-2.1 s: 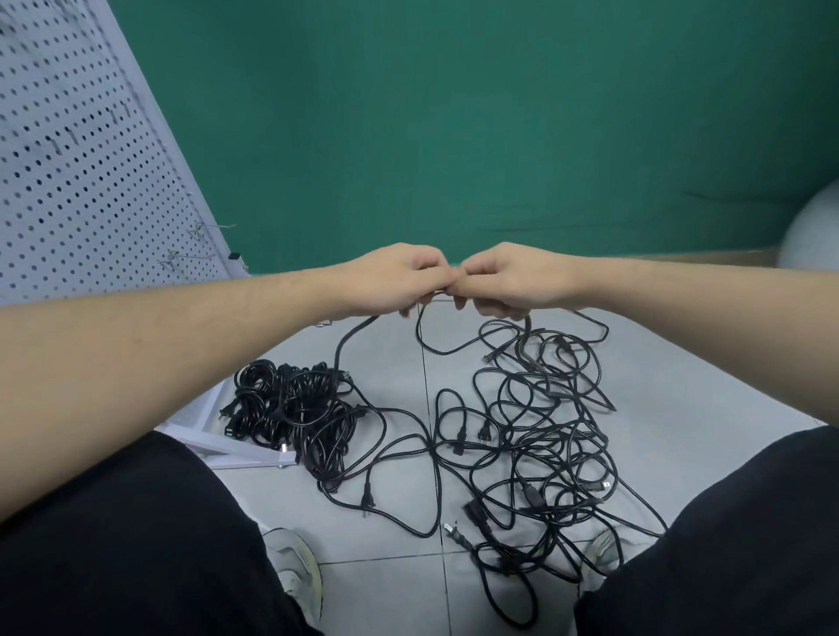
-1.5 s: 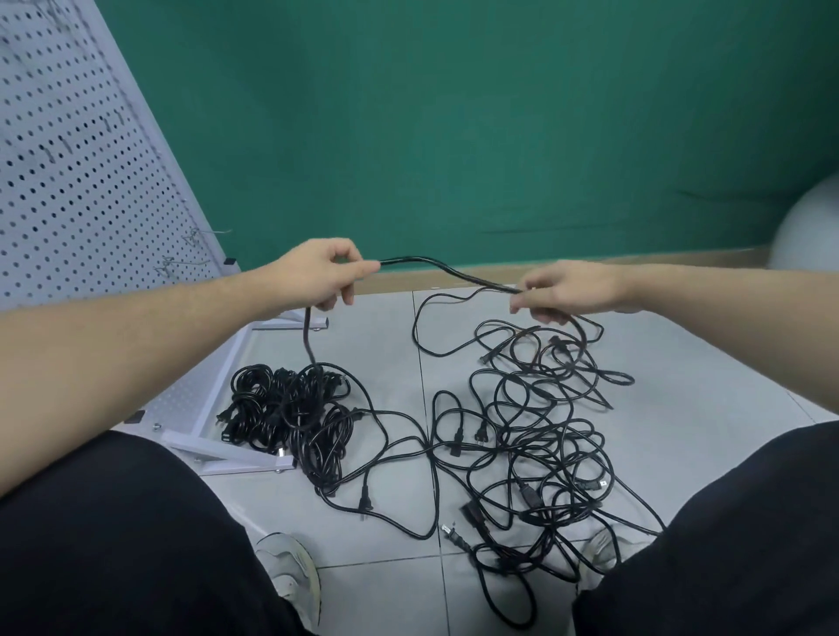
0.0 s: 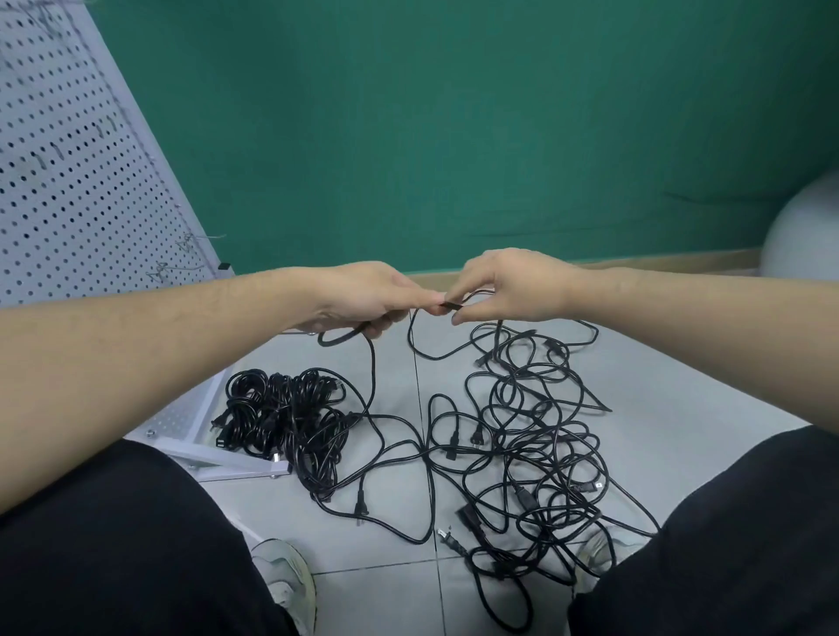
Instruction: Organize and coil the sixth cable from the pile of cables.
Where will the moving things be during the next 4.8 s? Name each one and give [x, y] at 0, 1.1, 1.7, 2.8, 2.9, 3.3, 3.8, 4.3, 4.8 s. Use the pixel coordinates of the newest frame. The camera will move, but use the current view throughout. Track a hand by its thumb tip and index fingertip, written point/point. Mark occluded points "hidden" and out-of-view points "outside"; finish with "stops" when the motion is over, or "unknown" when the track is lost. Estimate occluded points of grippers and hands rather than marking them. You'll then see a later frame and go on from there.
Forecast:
black power cable: [448, 306] [441, 224] [415, 277] [415, 299] [454, 286] [437, 267] [438, 297] [456, 287] [420, 279]
left hand: [449, 293]/[442, 319] [410, 257]/[398, 277] [394, 252]/[406, 245] [451, 273]/[422, 307] [458, 276]/[403, 288] [392, 237]/[348, 259] [455, 273]/[447, 301] [435, 251]/[375, 276] [430, 244]/[433, 299]
right hand: [451, 320]/[440, 308] [450, 262]/[450, 253] [446, 277]/[450, 303] [421, 299]/[451, 318] [434, 325]/[468, 343] [503, 327]/[513, 341] [434, 295]/[442, 319] [510, 323]/[534, 335] [431, 279]/[439, 306]

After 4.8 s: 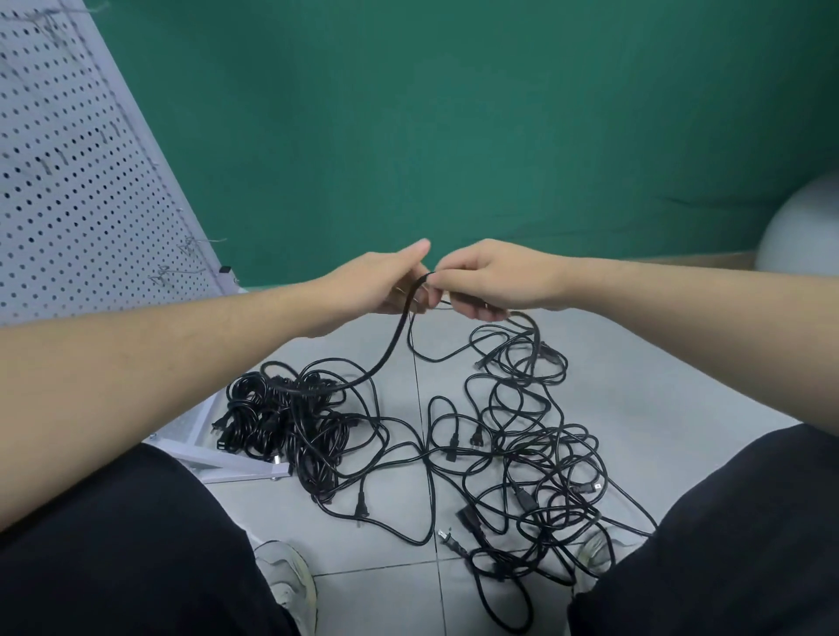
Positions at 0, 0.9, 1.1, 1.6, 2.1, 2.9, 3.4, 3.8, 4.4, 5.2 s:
black power cable: [419, 282] [440, 303] [432, 305] [467, 284] [424, 276] [444, 267] [421, 298] [462, 267] [422, 269] [446, 248]
left hand: [429, 248]/[433, 301] [390, 329]/[363, 335] [424, 281]/[425, 297] [457, 264]/[408, 269] [366, 278]/[364, 307] [391, 258]/[366, 264] [410, 270]/[404, 303] [433, 250]/[390, 261] [386, 275]/[379, 294] [395, 235]/[357, 255]
right hand: [430, 281]/[439, 308] [499, 272]/[494, 296] [457, 287]/[459, 310] [469, 350]/[497, 354] [494, 282]/[498, 300] [493, 342]/[511, 347] [456, 283]/[458, 300] [464, 324]/[490, 339] [463, 278]/[478, 302] [486, 285]/[493, 303]

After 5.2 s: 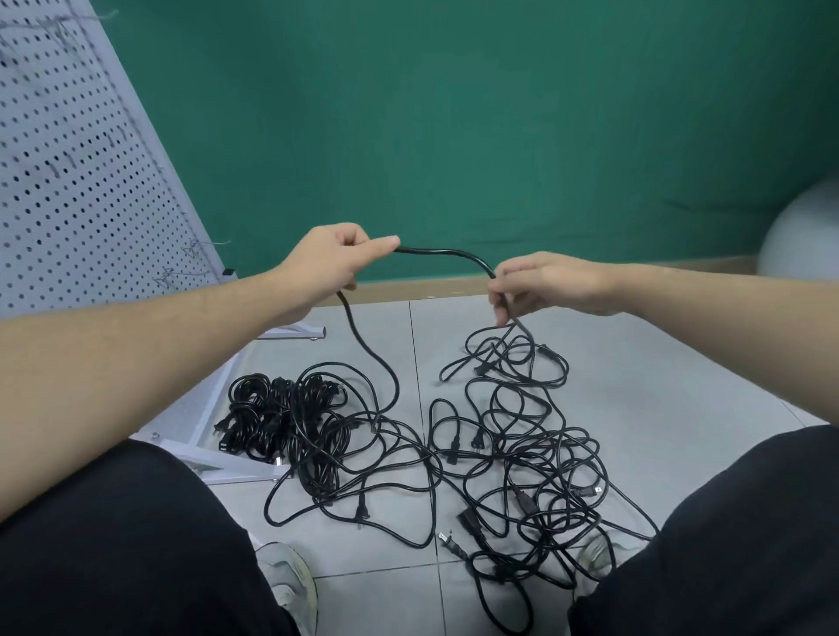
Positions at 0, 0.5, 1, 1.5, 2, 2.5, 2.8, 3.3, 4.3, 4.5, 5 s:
black power cable: [448, 252] [426, 298] [451, 273] [414, 286] [447, 291] [420, 305] [469, 286] [447, 283] [417, 224] [412, 269] [444, 284]
left hand: [398, 239]/[360, 258] [457, 270]/[431, 311] [421, 247]/[354, 251] [418, 250]/[415, 302] [423, 248]/[368, 259] [428, 267]/[427, 311] [467, 263]/[422, 284] [402, 274]/[392, 289] [378, 243]/[366, 227] [405, 277]/[410, 232] [439, 280]/[447, 285]
right hand: [487, 288]/[494, 306] [425, 305]/[435, 321] [494, 312]/[509, 329] [432, 274]/[439, 294] [492, 329]/[518, 334] [441, 290]/[441, 304] [450, 321]/[474, 329] [496, 297]/[506, 289] [469, 284]/[456, 292] [452, 288]/[436, 296] [452, 289]/[460, 308]

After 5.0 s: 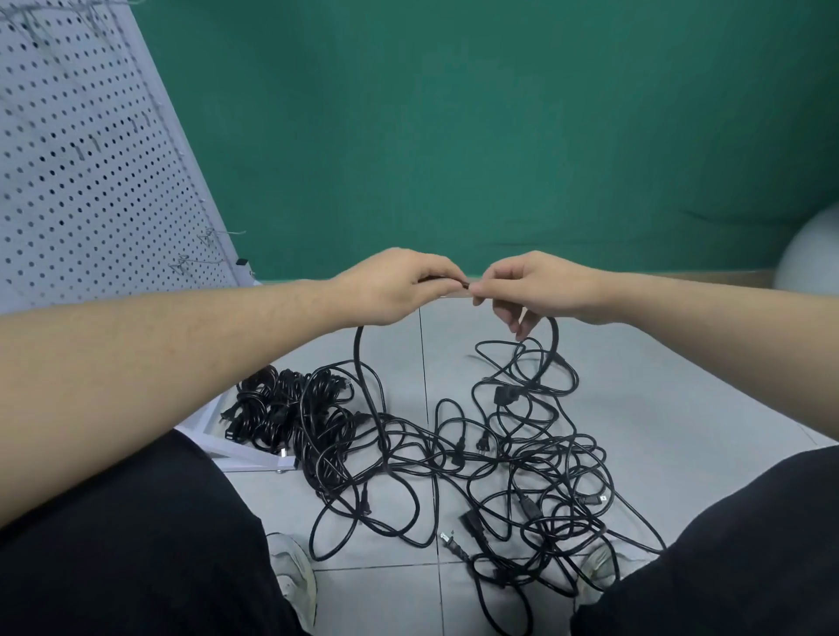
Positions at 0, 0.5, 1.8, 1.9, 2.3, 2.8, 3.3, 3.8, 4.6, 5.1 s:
black power cable: [461, 283] [454, 258] [476, 267] [461, 243] [439, 208] [432, 258] [466, 262] [473, 268] [464, 256] [467, 261]
left hand: [457, 279]/[464, 284] [442, 270]/[439, 303] [477, 275]/[500, 274] [467, 250]/[486, 249] [445, 208]/[466, 205] [473, 286]/[451, 265] [455, 284]/[459, 291] [463, 303]/[464, 295] [477, 290]/[480, 305] [471, 306]/[492, 312]
right hand: [470, 289]/[476, 308] [467, 240]/[501, 249] [520, 213]/[480, 236] [498, 262]/[461, 271] [445, 338]/[465, 348] [482, 268]/[485, 282] [492, 232]/[505, 240] [496, 215]/[507, 230] [495, 190]/[518, 212] [494, 193]/[524, 216]

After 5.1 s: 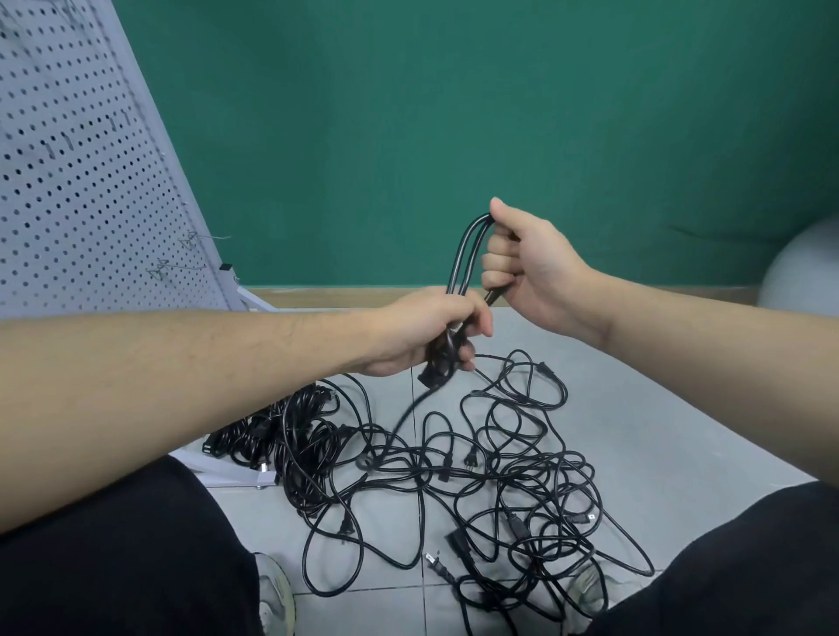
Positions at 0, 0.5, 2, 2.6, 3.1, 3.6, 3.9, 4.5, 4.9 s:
black power cable: [460, 278] [420, 256] [440, 295] [448, 266] [449, 269] [443, 270] [455, 280] [418, 240] [376, 215]
left hand: [463, 324]/[485, 333] [425, 276]/[445, 263] [478, 314]/[458, 318] [439, 305]/[456, 298] [439, 317]/[467, 313] [443, 334]/[456, 333] [454, 358]/[489, 351] [445, 283]/[477, 265] [400, 232]/[422, 205]
right hand: [489, 209]/[519, 234] [424, 324]/[413, 355] [472, 268]/[492, 267] [474, 259]/[491, 299] [483, 215]/[494, 212] [484, 204]/[498, 236] [478, 204]/[514, 231] [468, 338]/[436, 330] [437, 351]/[462, 358]

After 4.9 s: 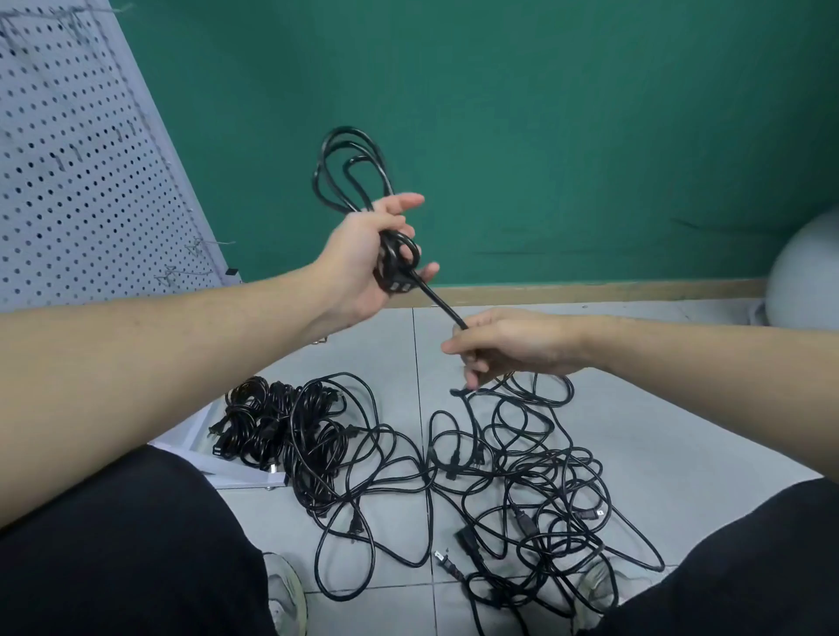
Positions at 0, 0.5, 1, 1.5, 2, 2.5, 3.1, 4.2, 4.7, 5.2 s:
black power cable: [376, 216] [367, 230] [432, 265] [453, 282] [459, 284] [461, 283] [422, 238] [427, 279] [456, 311] [451, 291]
left hand: [401, 232]/[422, 205] [378, 265]/[411, 253] [452, 286]/[459, 304] [491, 316]/[480, 339] [449, 333]/[462, 344] [473, 347]/[494, 351] [449, 273]/[479, 262] [461, 265]/[461, 321] [471, 361]/[458, 373] [449, 341]/[463, 347]
right hand: [440, 349]/[465, 356] [458, 294]/[449, 304] [474, 293]/[516, 293] [476, 250]/[541, 264] [496, 227]/[517, 219] [468, 185]/[511, 219] [473, 338]/[436, 329] [468, 301]/[527, 306] [474, 273]/[538, 271] [477, 222]/[493, 240]

